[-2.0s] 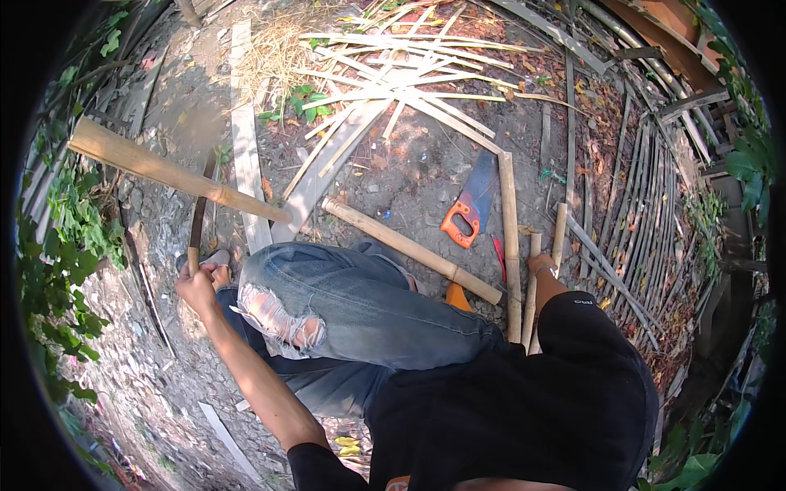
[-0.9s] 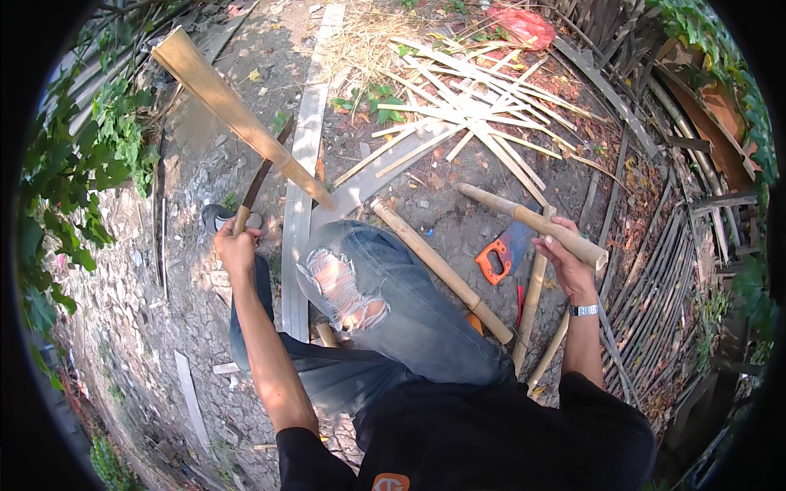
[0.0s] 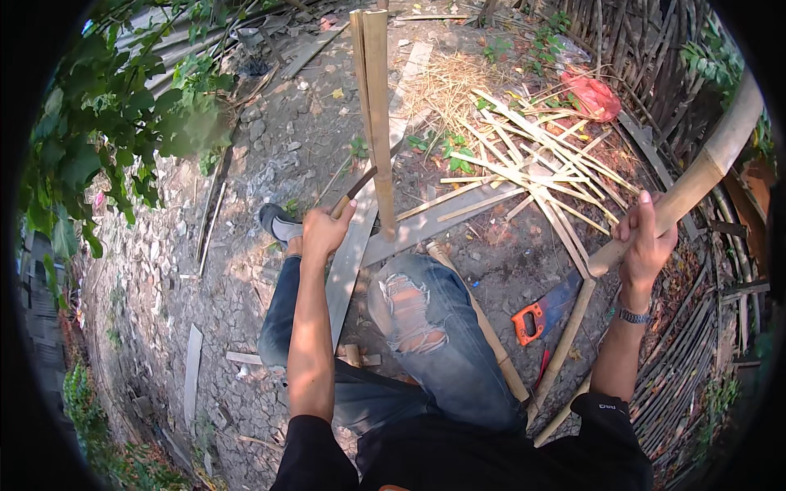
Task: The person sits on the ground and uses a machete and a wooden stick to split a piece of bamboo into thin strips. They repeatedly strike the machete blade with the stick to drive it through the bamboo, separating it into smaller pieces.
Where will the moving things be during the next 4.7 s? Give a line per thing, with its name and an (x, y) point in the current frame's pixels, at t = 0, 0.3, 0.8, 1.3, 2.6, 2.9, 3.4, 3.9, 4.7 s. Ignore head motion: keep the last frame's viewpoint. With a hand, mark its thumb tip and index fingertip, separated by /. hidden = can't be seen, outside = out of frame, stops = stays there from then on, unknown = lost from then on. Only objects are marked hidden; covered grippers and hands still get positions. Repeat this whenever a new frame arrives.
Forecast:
machete with wooden handle: (359, 187) (360, 183) (345, 195) (354, 201) (367, 185) (373, 197) (369, 198) (346, 206) (374, 191)
wide bamboo section: (376, 123) (375, 123) (325, 132) (349, 134) (366, 118) (392, 128) (381, 126) (319, 152) (375, 110)
pale bamboo stick: (682, 196) (508, 167) (509, 185) (497, 167) (434, 137) (420, 178) outside (462, 124) (536, 78)
left hand: (354, 210)/(338, 218) (354, 205)/(335, 217) (335, 230)/(329, 234) (336, 239)/(329, 236) (349, 217)/(336, 220) (351, 224)/(336, 226) (346, 228)/(333, 229) (325, 231)/(316, 230) (367, 218)/(357, 220)
right hand: (642, 200)/(644, 206) (534, 267)/(536, 259) (516, 285)/(519, 280) (514, 311)/(510, 302) (460, 207)/(464, 204) (438, 230)/(440, 209) outside (473, 210)/(478, 204) (489, 148)/(494, 143)

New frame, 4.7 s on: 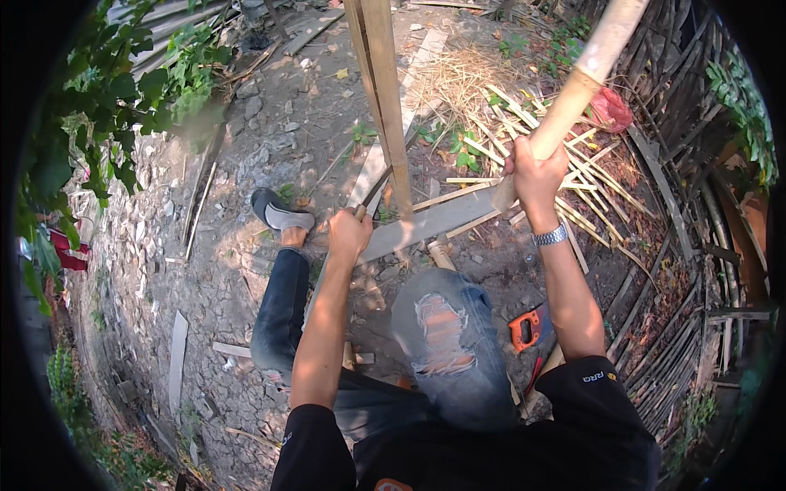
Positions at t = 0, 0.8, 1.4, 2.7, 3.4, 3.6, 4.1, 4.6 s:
machete with wooden handle: (377, 187) (385, 194) (386, 210) (385, 266) (396, 292) stops
wide bamboo section: (384, 98) (391, 114) (377, 106) (397, 117) (396, 160) (340, 172) (240, 247) (239, 226)
narrow split bamboo half: hidden hidden hidden (421, 103) (432, 144) (461, 170) (585, 264) (567, 239)
pale bamboo stick: (577, 92) (504, 104) (591, 85) (616, 360) stops
left hand: (368, 215)/(356, 216) (376, 223)/(367, 226) (381, 235)/(373, 237) (380, 282)/(370, 280) (418, 111)/(414, 114) (292, 107)/(337, 114) (133, 273)/(150, 244) (137, 246)/(179, 191)
right hand: (513, 157)/(517, 151) (482, 167)/(490, 160) (543, 113)/(547, 117) (413, 166)/(469, 95) (396, 172)/(416, 125) (437, 165)/(456, 133) (641, 253)/(646, 248) (695, 271)/(699, 241)

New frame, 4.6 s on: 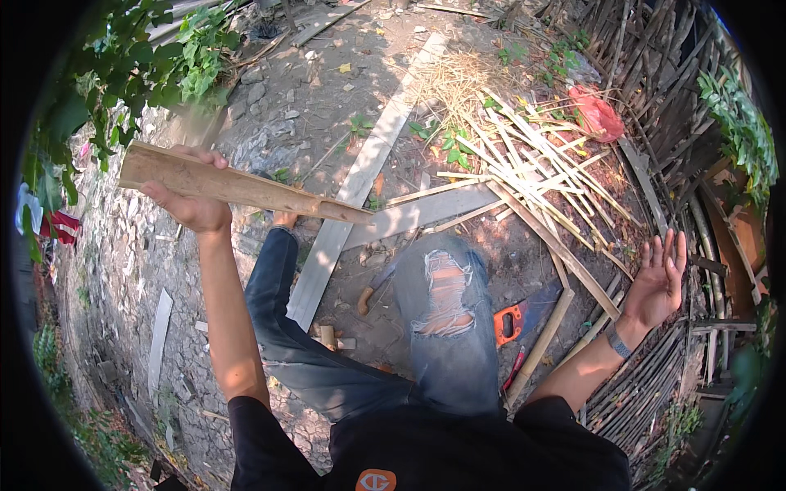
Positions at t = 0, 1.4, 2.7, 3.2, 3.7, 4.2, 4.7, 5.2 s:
machete with wooden handle: (381, 277) (381, 277) (381, 277) (381, 277) (381, 277) (392, 270) (413, 257) (501, 202)
wide bamboo section: (239, 187) (291, 183) (297, 153) (290, 144) (264, 147) (267, 152) (270, 147) (339, 117)
left hand: (140, 193)/(187, 149) (205, 163)/(249, 130) (240, 130)/(286, 107) (234, 130)/(284, 104) (207, 156)/(266, 113) (187, 163)/(247, 110) (208, 154)/(261, 115) (296, 101)/(342, 85)
right hand: (674, 259)/(679, 234) (527, 473)/(567, 455) (659, 458)/(664, 443) unknown

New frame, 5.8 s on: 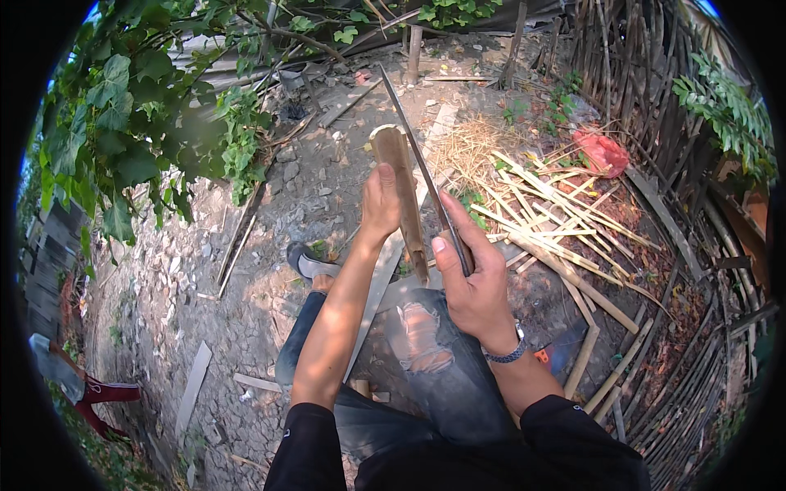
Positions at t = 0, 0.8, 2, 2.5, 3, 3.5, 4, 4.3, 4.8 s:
machete with wooden handle: (426, 178) (412, 178) (412, 179) (416, 182) (409, 172) (381, 193) (361, 197) (359, 201) (349, 199)
wide bamboo section: (404, 196) (404, 199) (408, 199) (408, 188) (407, 190) (392, 205) (417, 212) (425, 215) (416, 215)
left hand: (384, 163)/(406, 178) (385, 167)/(405, 179) (390, 165)/(409, 180) (372, 181)/(361, 163) (420, 277)/(405, 230) (403, 259)/(398, 227) (352, 264)/(372, 232) (351, 269)/(370, 236) (337, 273)/(359, 241)
right hand: (442, 243)/(448, 196) (429, 243)/(432, 196) (423, 246)/(428, 198) (410, 248)/(423, 194) (405, 243)/(415, 192) (460, 261)/(462, 232) (540, 397)/(555, 394) (541, 422)/(563, 422) (505, 412)/(521, 398)

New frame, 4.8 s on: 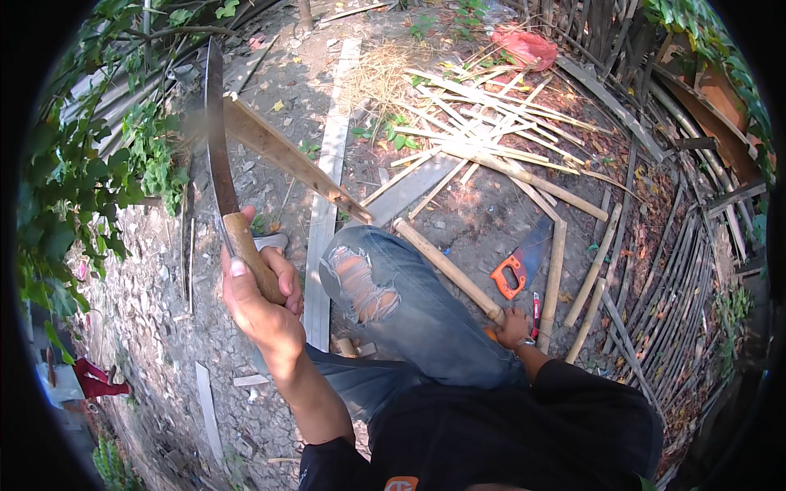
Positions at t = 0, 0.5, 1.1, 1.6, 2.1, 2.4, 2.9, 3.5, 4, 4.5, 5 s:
machete with wooden handle: (221, 172) (217, 195) (226, 182) (225, 188) (220, 190) (222, 187) (202, 205) (231, 210) (226, 178) (234, 166) (219, 184)
wide bamboo section: (295, 160) (275, 170) (267, 171) (270, 170) (292, 166) (301, 163) (310, 168) (266, 176) (235, 178) (247, 174) (242, 187)
pale bamboo stick: (596, 265) (596, 265) (596, 265) (596, 265) (596, 265) (596, 265) (596, 265) (570, 255) (464, 91) (378, 48) (408, 15)
thick bamboo stick: (454, 273) (456, 250) (488, 114) (478, 164) (576, 265) (559, 269) stops
left hand: (227, 256)/(249, 211) (225, 265)/(247, 222) (230, 253)/(260, 214) (227, 259)/(256, 220) (219, 262)/(249, 219) (219, 264)/(248, 218) (209, 288)/(224, 232) (219, 272)/(258, 230) (246, 255)/(265, 218) (263, 247)/(273, 217) (246, 250)/(254, 220)
right hand: (493, 329)/(505, 311) (501, 311)/(500, 299) (493, 234)/(479, 205) (482, 225)/(496, 205) (561, 282)/(580, 276) (535, 321)/(547, 312) (574, 305)/(582, 307) (563, 284)/(561, 290) (488, 168)/(489, 154) (454, 169)/(462, 158) (429, 104)/(435, 79)

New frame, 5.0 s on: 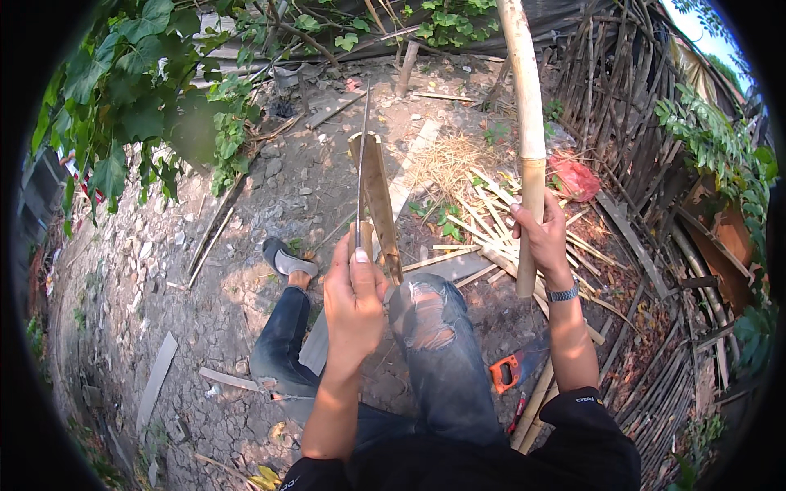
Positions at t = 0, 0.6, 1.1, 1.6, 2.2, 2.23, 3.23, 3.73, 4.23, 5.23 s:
machete with wooden handle: (360, 190) (367, 187) (371, 192) (365, 192) (379, 183) (378, 185) (388, 189) (386, 189) (389, 185) (359, 184)
wide bamboo section: (378, 203) (388, 200) (395, 200) (393, 203) (409, 197) (410, 198) (418, 199) (414, 201) (408, 202) (393, 202)
pale bamboo stick: (532, 141) (533, 234) (553, 122) (543, 136) (495, 154) (499, 151) (572, 208) (515, 138) (421, 99) (529, 116)
left hand: (361, 250)/(368, 232) (359, 253)/(374, 230) (356, 247)/(377, 231) (349, 250)/(369, 234) (358, 239)/(378, 225) (356, 240)/(378, 226) (365, 245)/(389, 233) (374, 241)/(387, 226) (377, 245)/(390, 232) (325, 224)/(325, 225)
right hand: (515, 205)/(521, 189) (532, 224)/(531, 222) (527, 164)/(536, 139) (524, 200)/(532, 158) (512, 270)/(517, 243) (514, 266)/(518, 238) (576, 211)/(570, 203) (530, 222)/(537, 190) (506, 159)/(504, 140) (515, 166)/(516, 137)

